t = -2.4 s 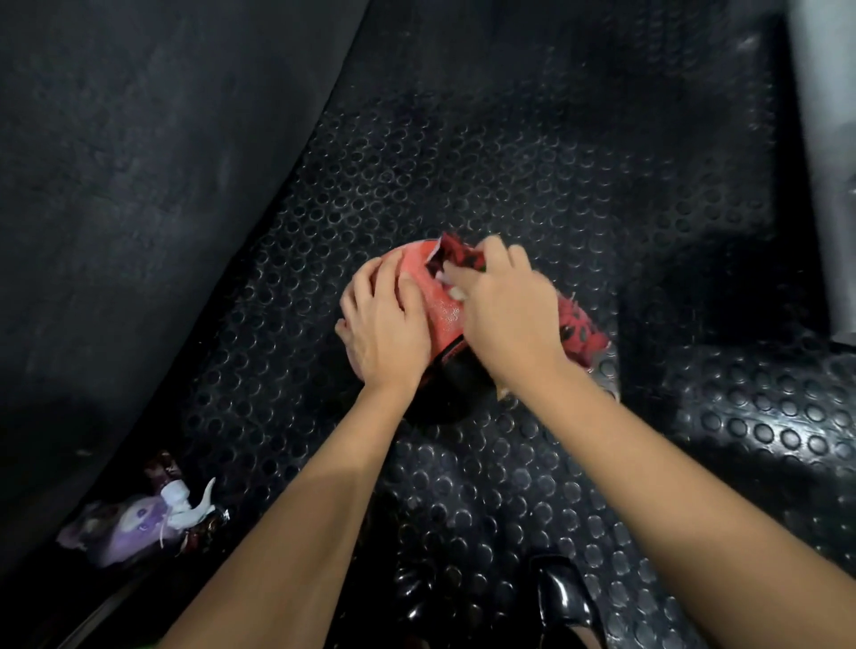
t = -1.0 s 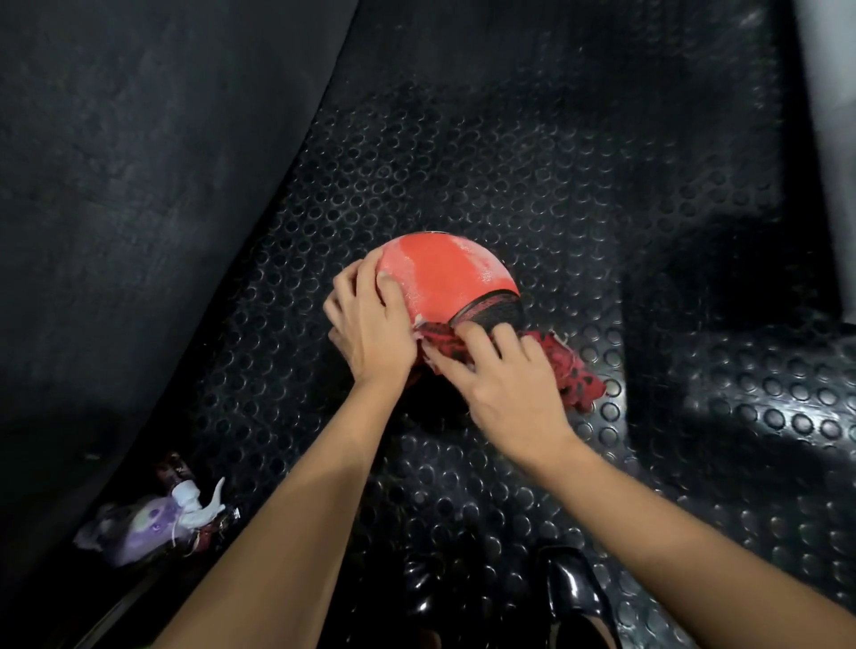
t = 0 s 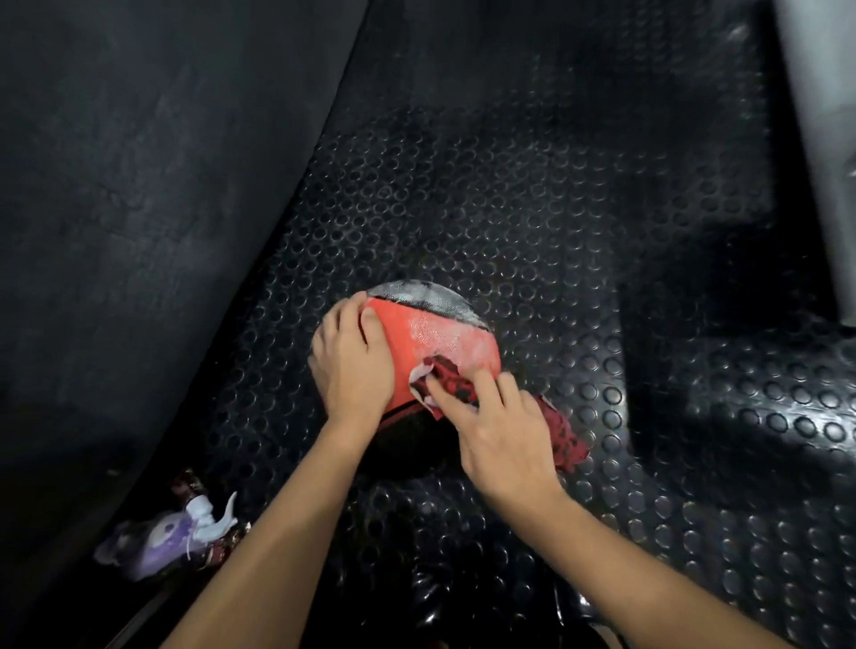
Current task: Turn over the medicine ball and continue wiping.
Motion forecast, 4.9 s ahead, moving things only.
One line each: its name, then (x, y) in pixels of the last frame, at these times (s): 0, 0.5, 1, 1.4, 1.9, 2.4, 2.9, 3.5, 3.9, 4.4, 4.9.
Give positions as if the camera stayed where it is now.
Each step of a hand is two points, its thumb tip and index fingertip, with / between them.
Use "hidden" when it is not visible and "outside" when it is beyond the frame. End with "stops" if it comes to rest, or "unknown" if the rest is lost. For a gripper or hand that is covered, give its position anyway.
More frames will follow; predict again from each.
red and black medicine ball: (409, 371) (407, 378) (411, 372) (412, 368) (415, 367) (421, 365) (427, 365) (411, 370) (406, 361) stops
red and yellow patterned cloth: (495, 400) (496, 343) (487, 372) (496, 355) (497, 359) (500, 374) (510, 337) (493, 365) (482, 361) (498, 344) (485, 359)
left hand: (364, 308)/(362, 291) (365, 323)/(364, 300) (366, 308)/(364, 287) (374, 305)/(370, 283) (364, 303)/(361, 283) (377, 303)/(375, 280) (400, 312)/(395, 284) (385, 302)/(381, 277) (394, 290)/(383, 267) (393, 302)/(385, 274) (381, 301)/(378, 272)
right hand: (468, 417)/(433, 377) (455, 331)/(437, 308) (441, 358)/(418, 335) (462, 340)/(434, 312) (466, 354)/(443, 320) (462, 368)/(437, 334) (467, 306)/(437, 275) (482, 347)/(450, 305) (461, 332)/(430, 293) (470, 309)/(444, 273) (455, 335)/(422, 303)

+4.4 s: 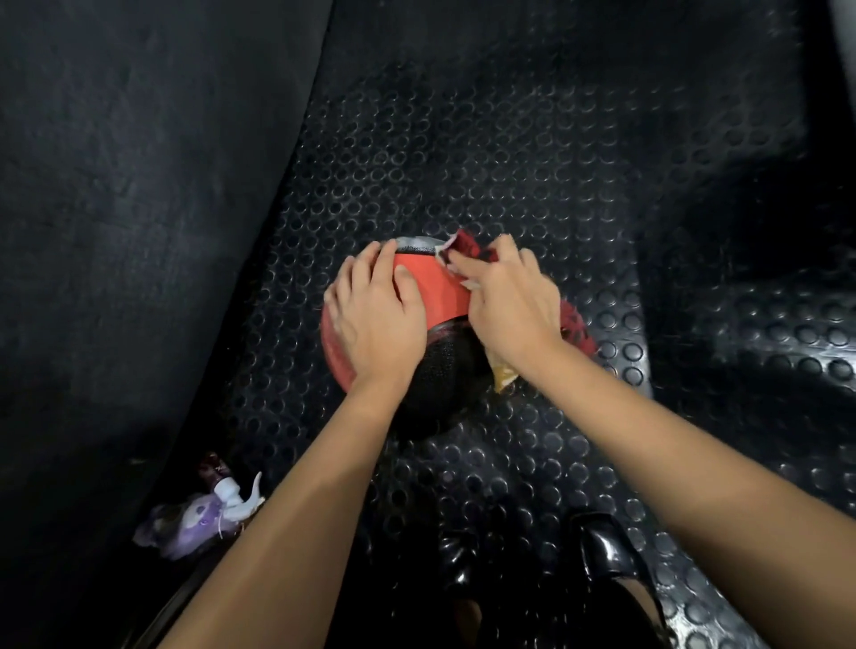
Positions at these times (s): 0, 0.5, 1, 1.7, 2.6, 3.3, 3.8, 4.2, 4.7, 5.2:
red and black medicine ball: (420, 335) (416, 333) (418, 336) (414, 338) (414, 336) (413, 338) (414, 339) (418, 337) (426, 329) (437, 326)
red and yellow patterned cloth: (511, 305) (498, 322) (505, 324) (511, 350) (497, 347) (496, 372) (509, 372) (508, 343) (528, 322) (553, 313)
left hand: (397, 269)/(387, 242) (385, 270)/(379, 239) (389, 272)/(382, 241) (384, 275)/(380, 244) (382, 272)/(377, 243) (381, 273)/(377, 243) (382, 276)/(378, 244) (394, 277)/(383, 243) (451, 282)/(444, 248) (456, 337)/(372, 267)
right hand: (479, 271)/(449, 235) (465, 299)/(427, 268) (472, 293)/(445, 257) (514, 302)/(488, 271) (492, 298)/(464, 259) (507, 324)/(484, 280) (521, 330)/(501, 290) (512, 292)/(487, 262) (534, 263)/(508, 234) (558, 251)/(528, 217)

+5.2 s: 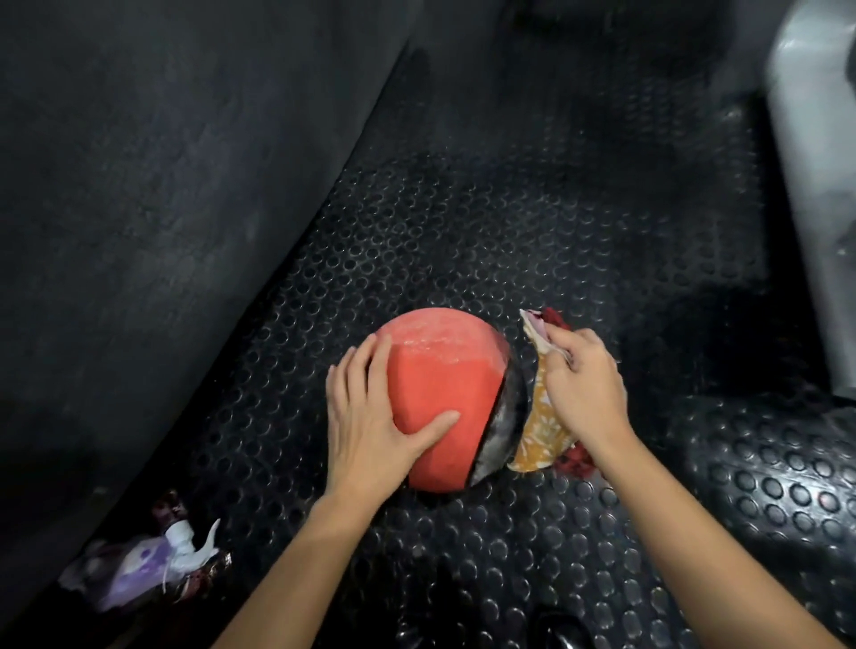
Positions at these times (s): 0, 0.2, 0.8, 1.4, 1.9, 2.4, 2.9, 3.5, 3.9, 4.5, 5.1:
red and black medicine ball: (439, 397) (437, 403) (443, 400) (454, 401) (447, 408) (456, 412) (456, 407) (450, 395) (448, 396) (446, 388) (446, 385)
red and yellow patterned cloth: (546, 401) (522, 401) (516, 385) (529, 400) (517, 379) (524, 386) (531, 386) (519, 382) (523, 392) (519, 398) (521, 403)
left hand: (457, 411)/(386, 332) (460, 410)/(366, 340) (460, 433)/(407, 316) (462, 458)/(432, 312) (450, 473)/(423, 322) (460, 477)/(434, 323) (463, 466)/(431, 318) (467, 438)/(407, 313) (465, 439)/(402, 314) (465, 417)/(393, 307) (469, 403)/(387, 306)
right hand: (557, 346)/(532, 312) (514, 351)/(479, 320) (484, 328)/(451, 311) (514, 341)/(481, 317) (483, 316)/(440, 306) (487, 329)/(442, 318) (511, 328)/(466, 306) (486, 342)/(453, 309) (493, 353)/(463, 313) (496, 368)/(468, 327) (503, 369)/(479, 325)

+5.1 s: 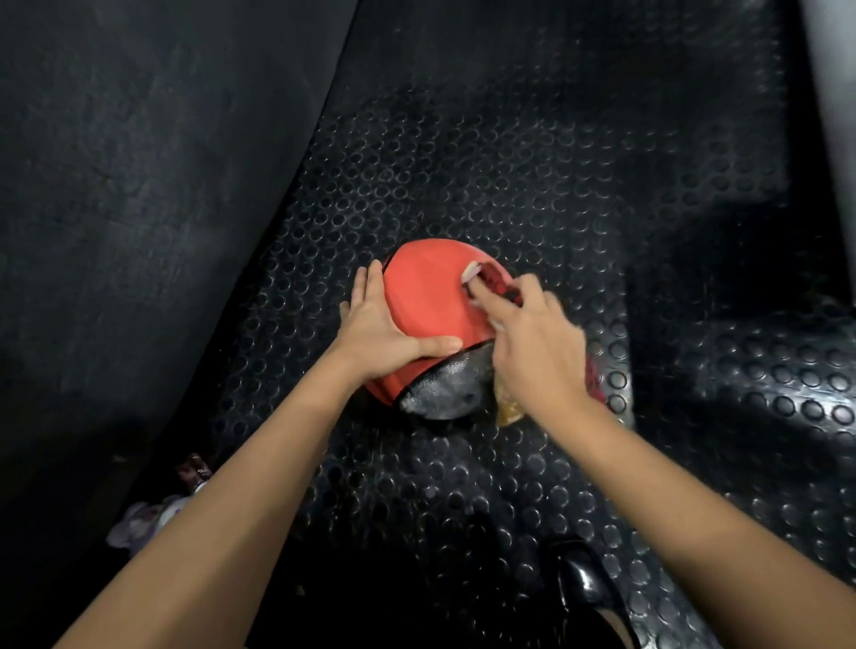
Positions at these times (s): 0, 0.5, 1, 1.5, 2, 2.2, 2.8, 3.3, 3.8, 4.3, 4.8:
red and black medicine ball: (440, 331) (425, 333) (409, 331) (408, 332) (410, 331) (407, 330) (407, 332) (409, 343) stops
red and yellow patterned cloth: (516, 341) (505, 340) (481, 345) (492, 342) (484, 365) (487, 346) (486, 372) (493, 411) (482, 389) (486, 333) (492, 333)
left hand: (462, 346)/(373, 256) (437, 376)/(412, 248) (423, 367)/(389, 251) (425, 370)/(386, 253) (423, 365)/(383, 250) (424, 363)/(381, 251) (422, 370)/(382, 255) (438, 361)/(405, 268) (426, 392)/(388, 262) stops
right hand: (495, 309)/(467, 265) (496, 310)/(459, 265) (450, 339)/(417, 300) (471, 323)/(436, 284) (458, 356)/(423, 311) (490, 319)/(469, 275) (483, 342)/(456, 296) (492, 380)/(472, 332) (450, 383)/(428, 343) (445, 320)/(424, 295) (455, 301)/(432, 269)

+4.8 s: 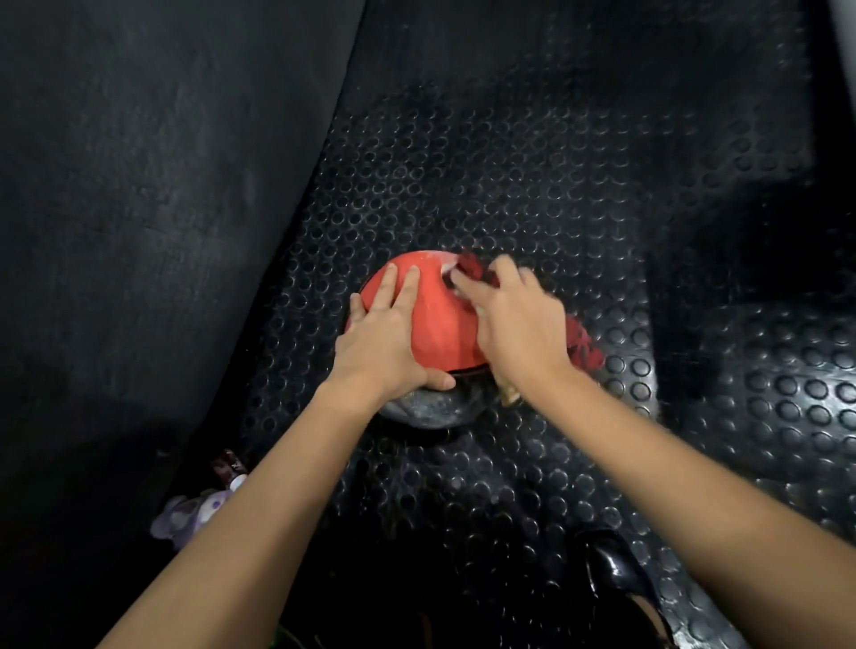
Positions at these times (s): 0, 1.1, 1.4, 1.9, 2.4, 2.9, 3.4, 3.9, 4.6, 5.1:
red and yellow patterned cloth: (514, 321) (511, 370) (505, 365) (512, 360) (510, 356) (521, 320) (514, 333) (511, 346) (520, 349) (509, 349)
left hand: (455, 383)/(411, 260) (456, 377)/(402, 259) (455, 375)/(401, 257) (456, 379)/(407, 257) (443, 380)/(382, 264) (438, 383)/(390, 272) (457, 370)/(405, 264) (448, 393)/(409, 275) (448, 394)/(405, 278) (448, 381)/(404, 270)
right hand: (476, 291)/(452, 261) (492, 364)/(467, 323) (502, 337)/(486, 295) (519, 333)/(499, 290) (485, 348)/(458, 313) (492, 263)/(456, 244) (495, 281)/(454, 260) (483, 289)/(446, 270) (497, 292)/(461, 269) (482, 310)/(455, 280)

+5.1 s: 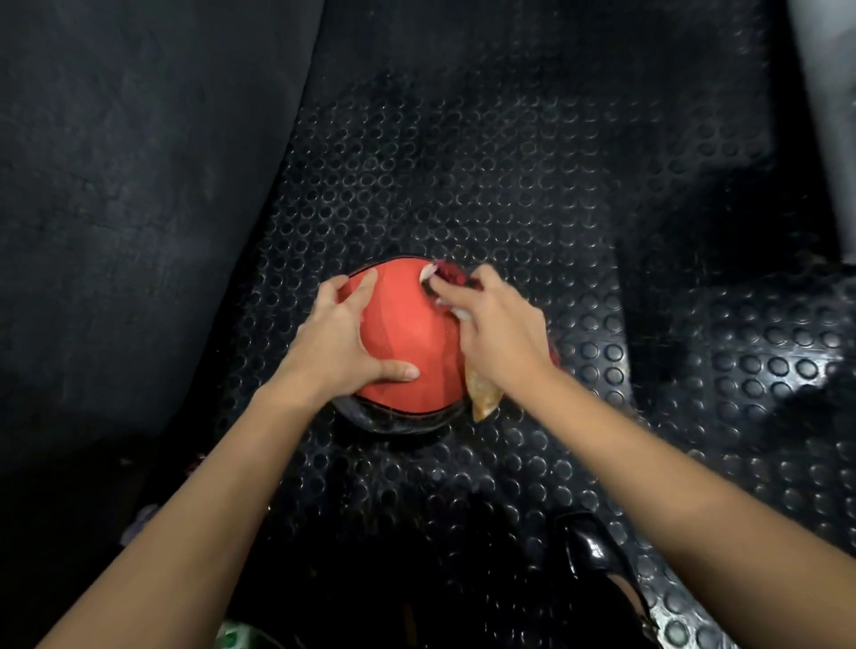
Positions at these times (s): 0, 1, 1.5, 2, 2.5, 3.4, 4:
red and black medicine ball: (400, 344) (399, 342) (405, 342) (401, 341) (406, 342) (392, 325) (392, 325)
red and yellow patterned cloth: (481, 340) (483, 348) (492, 346) (490, 352) (498, 361) (478, 331) (475, 345)
left hand: (420, 374)/(373, 264) (420, 372)/(373, 262) (420, 374)/(373, 264) (417, 369)/(369, 261) (421, 367)/(369, 262) (424, 353)/(398, 249) (426, 359)/(384, 251)
right hand: (453, 302)/(425, 272) (470, 312)/(441, 278) (479, 290)/(447, 265) (483, 299)/(455, 270) (498, 311)/(476, 284) (469, 294)/(451, 256) (484, 310)/(467, 268)

